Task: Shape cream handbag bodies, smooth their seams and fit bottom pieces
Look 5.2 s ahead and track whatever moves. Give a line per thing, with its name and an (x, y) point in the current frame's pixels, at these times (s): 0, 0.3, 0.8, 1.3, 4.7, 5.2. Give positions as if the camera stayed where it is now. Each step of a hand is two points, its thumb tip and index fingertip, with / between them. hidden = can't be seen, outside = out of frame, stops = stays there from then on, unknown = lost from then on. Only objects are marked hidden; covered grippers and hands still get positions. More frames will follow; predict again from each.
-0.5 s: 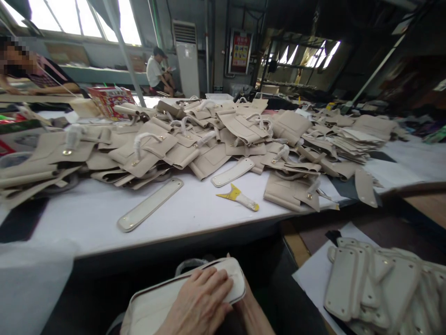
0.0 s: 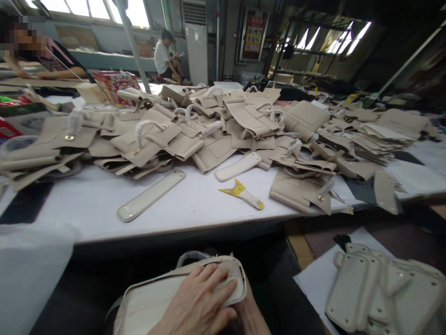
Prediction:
cream handbag body: (176, 300) (175, 306) (167, 305) (170, 300) (185, 309) (164, 312)
left hand: (235, 313)/(239, 289) (240, 323)/(241, 291) (230, 300)/(231, 302) (223, 268)/(235, 265) (168, 277)/(176, 279) (157, 280)/(161, 287)

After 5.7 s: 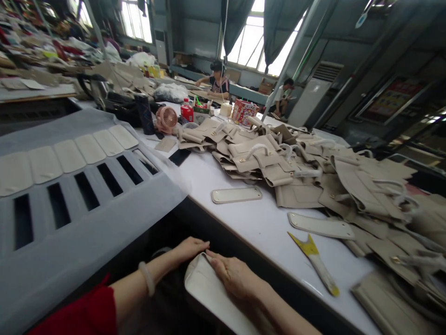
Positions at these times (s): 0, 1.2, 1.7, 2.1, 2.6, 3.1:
cream handbag body: (217, 298) (232, 299) (219, 288) (219, 286) (220, 289) (229, 294)
left hand: (215, 245)/(211, 256) (251, 314)/(248, 304) outside outside outside (240, 325)/outside
right hand: (214, 259)/(205, 252) (309, 325)/(277, 299) unknown

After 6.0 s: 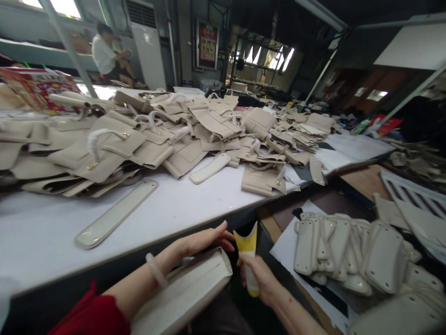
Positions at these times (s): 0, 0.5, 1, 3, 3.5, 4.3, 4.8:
cream handbag body: (187, 294) (194, 286) (193, 287) (181, 296) (190, 292) stops
yellow notched scraper tool: (248, 258) hidden hidden (257, 273) (251, 268) (240, 259) (230, 247)
left hand: (227, 223)/(235, 244) (240, 233)/(238, 274) (236, 269)/(237, 273) (215, 239)/(210, 256) (218, 247)/(204, 265) (216, 252)/(214, 257) (215, 253)/(222, 242)

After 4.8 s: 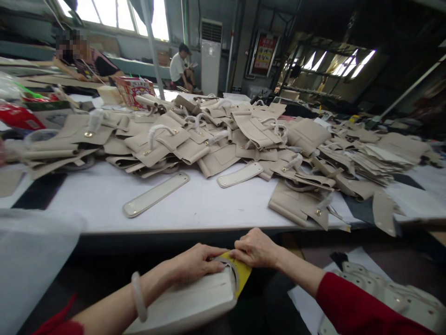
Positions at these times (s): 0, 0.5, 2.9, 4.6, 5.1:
cream handbag body: (190, 300) (187, 302) (165, 301) hidden hidden
yellow notched scraper tool: (241, 268) (239, 277) (133, 276) outside outside
left hand: (224, 269)/(233, 260) (226, 268)/(227, 270) (116, 277)/(126, 273) unknown
right hand: (231, 254)/(245, 256) (230, 258)/(240, 263) (96, 292)/(129, 268) outside outside

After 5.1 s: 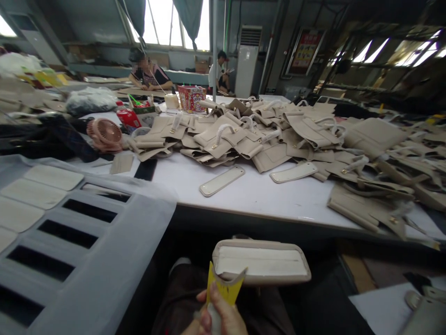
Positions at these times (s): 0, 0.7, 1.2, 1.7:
yellow notched scraper tool: (222, 294) (227, 287) (237, 279) (244, 292)
right hand: (212, 279)/(200, 299) (220, 275)/(202, 295) (226, 270)/(208, 292) (238, 284)/(212, 311)

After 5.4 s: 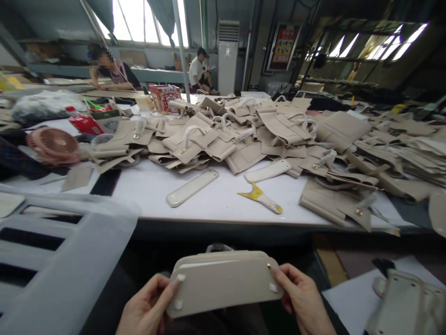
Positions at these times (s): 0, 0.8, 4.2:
cream handbag body: (223, 259) (223, 269) (226, 268)
cream studded bag bottom piece: (225, 286) (223, 277) (226, 274)
left hand: (181, 279)/(175, 297) (180, 266)/(168, 286) (180, 268)/(177, 265)
right hand: (272, 267)/(274, 283) (267, 256)/(276, 276) unknown

